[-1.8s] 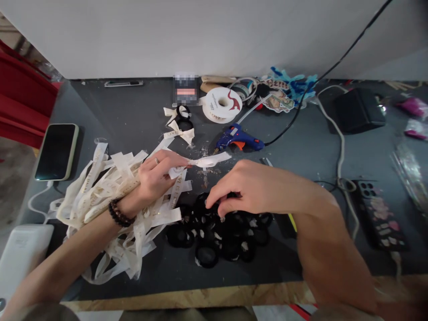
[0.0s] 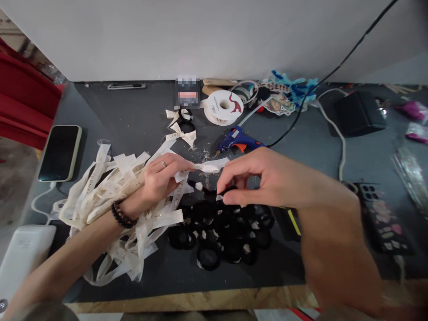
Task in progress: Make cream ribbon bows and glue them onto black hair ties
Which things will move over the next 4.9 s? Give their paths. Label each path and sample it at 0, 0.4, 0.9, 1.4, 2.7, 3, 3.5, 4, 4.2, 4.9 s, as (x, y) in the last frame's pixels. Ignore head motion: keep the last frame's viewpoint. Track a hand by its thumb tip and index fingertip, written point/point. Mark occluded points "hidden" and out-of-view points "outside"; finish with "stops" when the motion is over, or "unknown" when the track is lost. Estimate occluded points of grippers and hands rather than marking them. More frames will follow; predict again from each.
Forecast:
cream ribbon bow: (201, 167) (200, 166) (200, 166) (203, 178) (200, 183) stops
black hair tie: (228, 193) (229, 189) (243, 174) (218, 168) (211, 171) (210, 174) (206, 177) (208, 165) (209, 165) (203, 168)
left hand: (189, 172)/(194, 170) (189, 171)/(193, 170) (190, 168)/(188, 168) (192, 183)/(197, 179) (194, 181)/(198, 181) (192, 178)/(197, 180) (192, 177)/(197, 180) (200, 179)/(203, 171) (201, 178)/(202, 172) (199, 183)/(199, 178)
right hand: (219, 200)/(217, 198) (216, 186)/(219, 193) (226, 165)/(230, 171) (202, 171)/(203, 166) (200, 174)/(198, 176) (206, 176)/(199, 177) (206, 180)/(200, 175) (206, 169)/(205, 159) (206, 168)/(204, 157) (208, 173)/(201, 164)

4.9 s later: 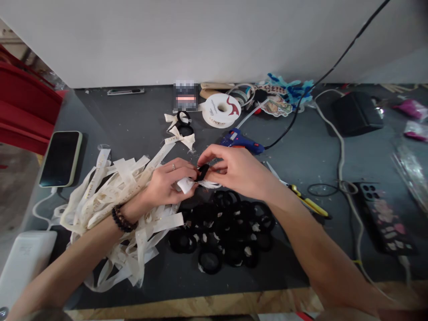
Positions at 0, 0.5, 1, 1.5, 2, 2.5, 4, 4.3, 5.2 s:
cream ribbon bow: (199, 184) (196, 179) (194, 181) (197, 180) (201, 179) (201, 177) (201, 179) (201, 178) (192, 177)
black hair tie: (203, 171) (202, 167) (201, 171) (200, 168) (198, 168) (201, 166) (199, 168) (199, 168) (193, 165)
left hand: (199, 186)/(198, 182) (193, 180)/(196, 176) (193, 181)/(189, 180) (196, 181)/(195, 178) (196, 183)/(198, 184) (197, 182)/(198, 183) (176, 184)/(196, 186) (178, 181)/(195, 185) (187, 174)/(187, 169)
right hand: (207, 176)/(200, 168) (204, 173)/(197, 168) (201, 178)/(196, 172) (214, 131)/(204, 128) (207, 117)/(194, 104) (198, 110)/(188, 102) (214, 111)/(201, 96) (197, 106)/(184, 96) (198, 167)/(198, 160)

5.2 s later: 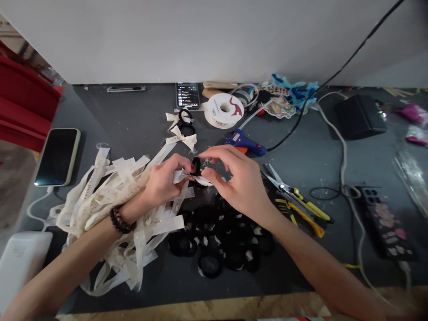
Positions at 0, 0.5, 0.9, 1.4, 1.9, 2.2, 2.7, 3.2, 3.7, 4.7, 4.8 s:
cream ribbon bow: (193, 178) (195, 171) (198, 167) (197, 167) (198, 169) (195, 171) (193, 168) (195, 169) (196, 175) (193, 172) (193, 172)
black hair tie: (195, 167) (194, 161) (202, 157) (207, 160) (208, 161) (205, 162) (200, 161) (200, 159) (200, 164) (196, 161) (196, 161)
left hand: (188, 175)/(188, 171) (197, 177)/(180, 155) (198, 172)/(191, 154) (197, 172)/(192, 149) (195, 168)/(193, 154) (193, 168)/(191, 152) (197, 172)/(189, 149) (195, 171)/(191, 145) (202, 181)/(197, 149) (198, 176)/(198, 152) (198, 176)/(198, 152)
right hand: (201, 169)/(200, 161) (203, 171)/(206, 176) (203, 169)/(203, 169) (202, 171)/(204, 170) (199, 173)/(204, 174) (197, 173)/(204, 177) (194, 167)/(202, 171) (188, 80)/(188, 88) (200, 69)/(192, 85) (209, 77)/(190, 100) (209, 76)/(189, 100)

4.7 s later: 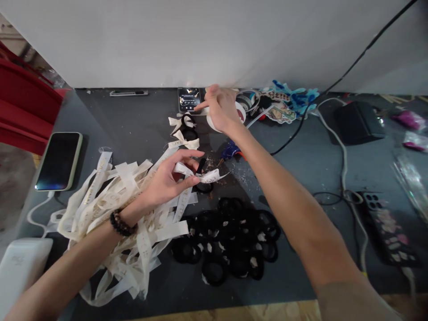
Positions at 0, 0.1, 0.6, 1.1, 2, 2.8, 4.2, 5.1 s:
black hair tie: (201, 166) (201, 166) (201, 165) (201, 166) (202, 164) (198, 166) (211, 164) (205, 169)
right hand: (214, 82)/(193, 104) (215, 81)/(193, 104) (207, 82)/(192, 93) (201, 84)/(191, 95) (239, 86)/(209, 109) (199, 181)/(201, 177) (207, 175)/(208, 175) (212, 168)/(210, 171)

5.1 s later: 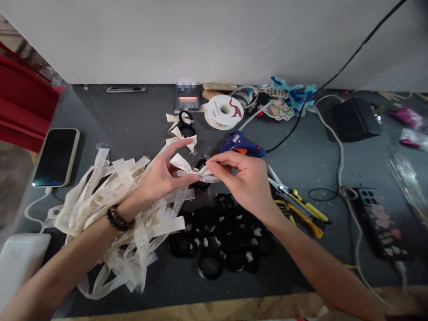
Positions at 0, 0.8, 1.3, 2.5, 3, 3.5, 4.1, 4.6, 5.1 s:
cream ribbon bow: (197, 172) (197, 176) (194, 174) (196, 173) (196, 173) (199, 175) (203, 177) (204, 176) (203, 170)
left hand: (204, 179)/(194, 143) (205, 183)/(197, 146) (198, 179)/(190, 151) (201, 183)/(190, 142) (189, 161)/(183, 136) (197, 162)/(189, 140) (205, 178)/(197, 158) (204, 176)/(196, 155) (194, 168)/(198, 168)
right hand: (208, 164)/(206, 167) (207, 167)/(207, 171) (203, 167)/(204, 170) (208, 164)/(209, 168) (206, 171)/(208, 163) (200, 178)/(202, 178) (205, 175)/(208, 183) (204, 177)/(209, 184) (207, 171)/(210, 176)

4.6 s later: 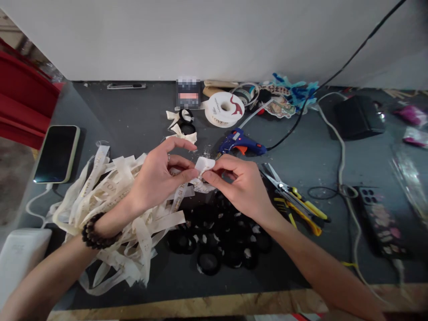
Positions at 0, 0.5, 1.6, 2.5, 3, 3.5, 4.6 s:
left hand: (203, 172)/(195, 152) (193, 165)/(197, 164) (199, 169)/(204, 167) (200, 170)/(196, 170) (204, 177)/(200, 176) (204, 172)/(193, 169) (204, 183)/(196, 168)
right hand: (202, 174)/(208, 180) (206, 168)/(209, 173) (203, 172)/(205, 172) (203, 170)/(206, 171) (203, 171)/(207, 177) (205, 168)/(207, 174) (212, 159)/(207, 157)

